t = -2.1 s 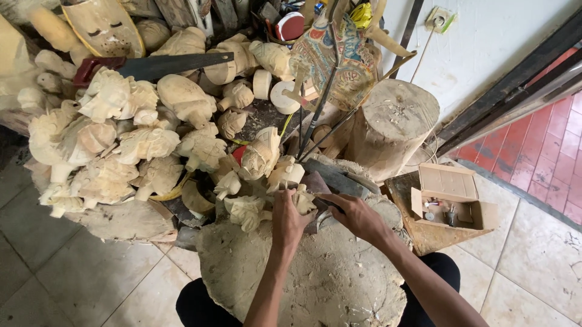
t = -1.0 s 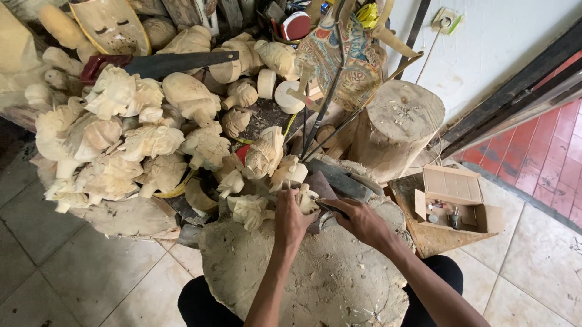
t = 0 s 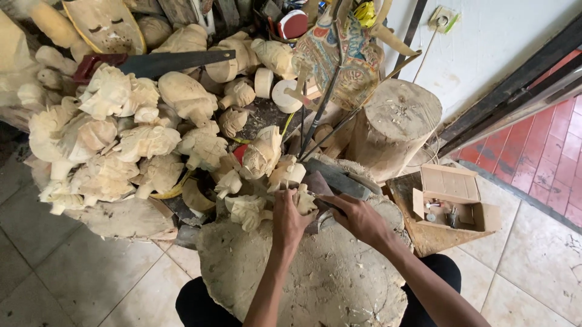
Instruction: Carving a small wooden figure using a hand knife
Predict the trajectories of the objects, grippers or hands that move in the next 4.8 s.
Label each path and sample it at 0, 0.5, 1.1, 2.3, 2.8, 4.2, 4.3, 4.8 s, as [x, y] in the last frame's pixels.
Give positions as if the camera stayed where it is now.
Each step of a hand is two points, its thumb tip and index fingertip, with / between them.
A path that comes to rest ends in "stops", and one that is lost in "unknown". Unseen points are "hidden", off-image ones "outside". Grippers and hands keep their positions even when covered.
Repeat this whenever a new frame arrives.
dark-handled carving knife: [329, 204] [333, 205] [331, 203] [320, 209] [337, 193] [332, 199] [330, 202] [327, 207]
left hand: [317, 215]/[295, 193] [317, 214]/[295, 193] [317, 213]/[296, 191] [315, 216]/[297, 192] [312, 209]/[291, 185] [322, 211]/[300, 181] [321, 210]/[299, 180] [321, 212]/[297, 184]
right hand: [332, 214]/[321, 204] [337, 213]/[325, 200] [334, 212]/[322, 200] [324, 213]/[311, 205] [336, 204]/[325, 189] [336, 210]/[324, 195] [334, 213]/[324, 200] [328, 215]/[317, 202]

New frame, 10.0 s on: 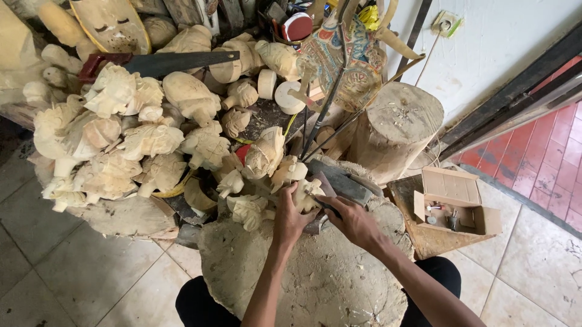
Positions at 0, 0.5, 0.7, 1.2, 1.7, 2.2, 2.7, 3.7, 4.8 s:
dark-handled carving knife: [326, 205] [332, 201] [331, 200] [333, 200] [331, 201] [333, 202] [338, 200] [339, 195] [334, 198]
right hand: [326, 214]/[316, 201] [331, 209]/[322, 196] [329, 207]/[320, 195] [333, 209]/[323, 197] [330, 209]/[320, 196] [333, 207]/[323, 194] [341, 208]/[330, 197] stops

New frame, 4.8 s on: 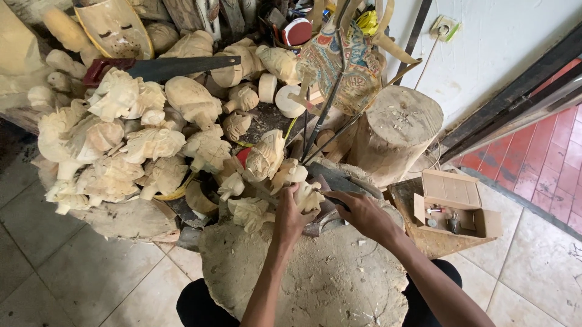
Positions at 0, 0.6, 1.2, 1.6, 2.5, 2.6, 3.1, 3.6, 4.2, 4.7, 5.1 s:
dark-handled carving knife: [334, 201] [331, 204] [333, 202] [336, 202] [325, 212] [327, 206] [327, 206] [328, 206] [322, 212] [319, 212] [327, 207]
right hand: [339, 208]/[325, 198] [335, 211]/[323, 202] [337, 213]/[326, 203] [342, 211]/[328, 201] [327, 220]/[316, 208] [327, 214]/[316, 200] [329, 213]/[317, 199] [329, 214]/[318, 201] [323, 220]/[311, 206] [322, 218]/[308, 209] [326, 215]/[316, 202]

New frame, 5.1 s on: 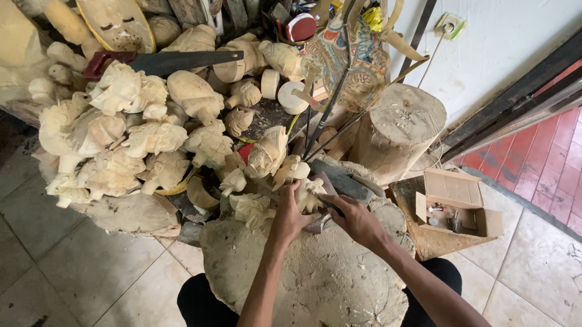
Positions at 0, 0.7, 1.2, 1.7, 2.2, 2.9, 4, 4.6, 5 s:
small carved wooden figure: [309, 193] [300, 188] [299, 185] [302, 190] [302, 191] [300, 190] [301, 195] [307, 201] [301, 185]
dark-handled carving knife: [329, 205] [328, 205] [328, 199] [322, 212] [323, 212] [320, 210] [340, 194] [343, 197] [346, 192]
left hand: [319, 217]/[299, 183] [316, 206]/[288, 182] [312, 203]/[289, 178] [311, 205]/[290, 180] [312, 206]/[289, 184] [310, 205]/[288, 183] [314, 210]/[300, 183] [319, 216]/[306, 188] [314, 201]/[286, 175]
right hand: [328, 213]/[319, 200] [326, 215]/[317, 201] [326, 209]/[321, 190] [321, 219]/[311, 201] [321, 220]/[313, 201] [320, 219]/[310, 199] [338, 206]/[331, 187] [342, 207]/[335, 189] [343, 203]/[337, 183]

